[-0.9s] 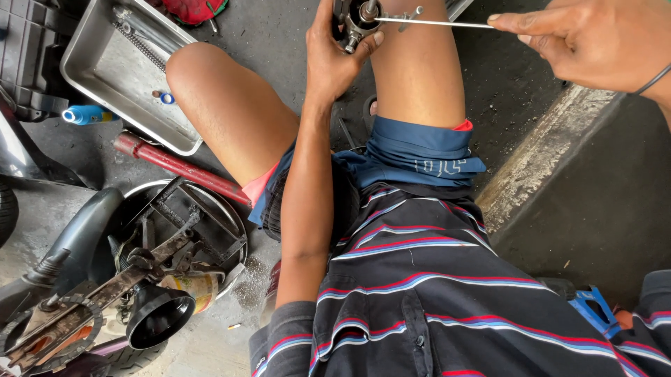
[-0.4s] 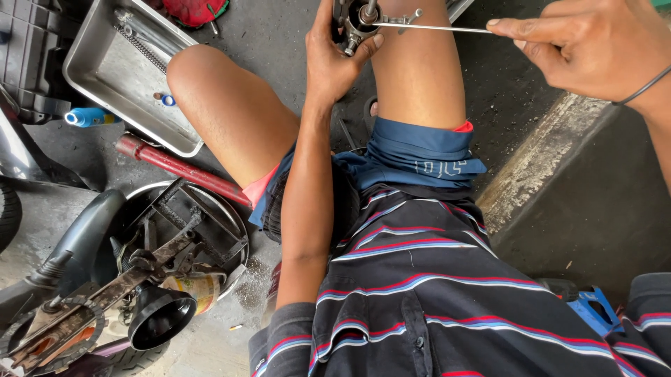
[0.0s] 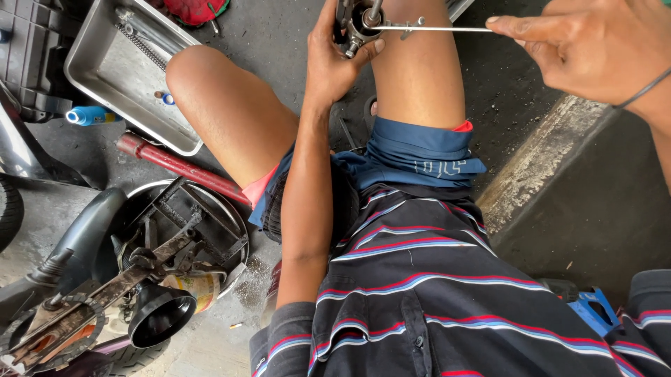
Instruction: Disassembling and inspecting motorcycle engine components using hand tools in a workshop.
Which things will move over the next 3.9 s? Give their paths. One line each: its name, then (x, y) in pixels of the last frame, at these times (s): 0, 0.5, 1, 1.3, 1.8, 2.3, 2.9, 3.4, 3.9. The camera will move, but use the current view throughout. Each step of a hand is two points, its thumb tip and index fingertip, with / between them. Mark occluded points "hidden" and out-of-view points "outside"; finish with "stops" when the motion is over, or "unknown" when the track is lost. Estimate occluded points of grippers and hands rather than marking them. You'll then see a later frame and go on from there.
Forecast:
long screwdriver with black and yellow handle: (477, 29) (488, 14) (531, 16) (530, 11) outside outside outside (530, 17) outside
fork tube assembly with T-handle metal clamp tool: (362, 24) (335, 49) (387, 85) (387, 87) (388, 76) (398, 74) (389, 55) (396, 55) (400, 55)
left hand: (380, 39)/outside (352, 65)/(341, 32) (390, 91)/(379, 71) (395, 89)/(383, 72) (400, 79)/(386, 65) (406, 75)/(392, 64) (401, 64)/(386, 60) (409, 65)/(387, 58) (403, 67)/(386, 59)
right hand: (531, 31)/(495, 23) (447, 64)/(468, 59) (456, 124)/(478, 1) (456, 135)/(460, 44) (450, 113)/(470, 19) (462, 4)/(519, 58) (461, 84)/(468, 0) (485, 77)/outside outside

